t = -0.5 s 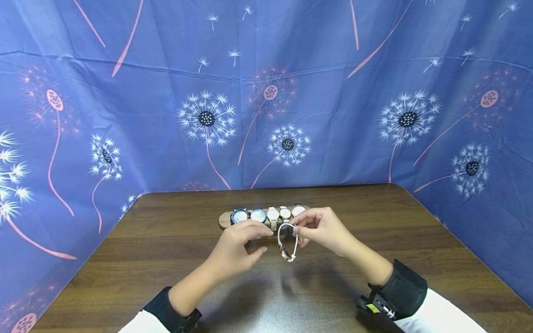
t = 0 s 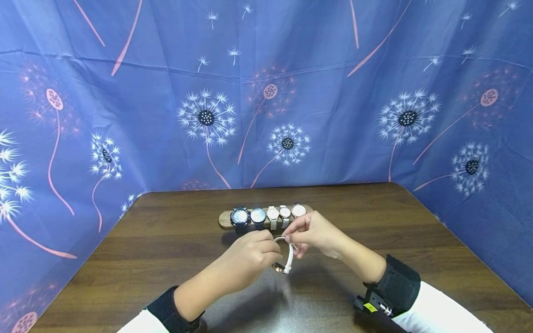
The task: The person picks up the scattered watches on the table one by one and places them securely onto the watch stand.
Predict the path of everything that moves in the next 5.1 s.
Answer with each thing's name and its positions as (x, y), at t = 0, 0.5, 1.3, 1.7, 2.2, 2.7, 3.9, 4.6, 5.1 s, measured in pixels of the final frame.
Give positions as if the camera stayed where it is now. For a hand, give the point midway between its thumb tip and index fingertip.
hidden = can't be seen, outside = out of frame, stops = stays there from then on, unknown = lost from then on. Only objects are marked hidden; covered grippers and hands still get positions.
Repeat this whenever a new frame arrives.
white-strap watch with rose-gold case: (282, 261) (286, 263) (278, 236) (279, 232) (280, 230) (275, 234) (275, 237) (271, 234) (276, 237)
left hand: (283, 259) (284, 266) (279, 246) (282, 245) (284, 244) (284, 238) (279, 238) (271, 239) (275, 237)
right hand: (291, 242) (287, 246) (283, 230) (286, 228) (288, 226) (284, 233) (280, 237) stops

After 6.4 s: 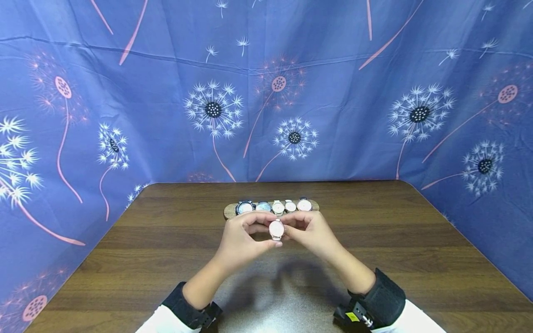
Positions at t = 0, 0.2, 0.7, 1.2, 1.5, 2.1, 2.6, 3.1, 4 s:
white-strap watch with rose-gold case: (277, 229) (270, 224) (245, 204) (227, 196) (219, 197) (215, 206) (224, 211) (227, 211) (230, 212)
left hand: (284, 235) (277, 228) (252, 208) (232, 198) (225, 199) (222, 208) (231, 215) (234, 215) (237, 218)
right hand: (284, 228) (288, 222) (309, 203) (322, 198) (328, 198) (324, 210) stops

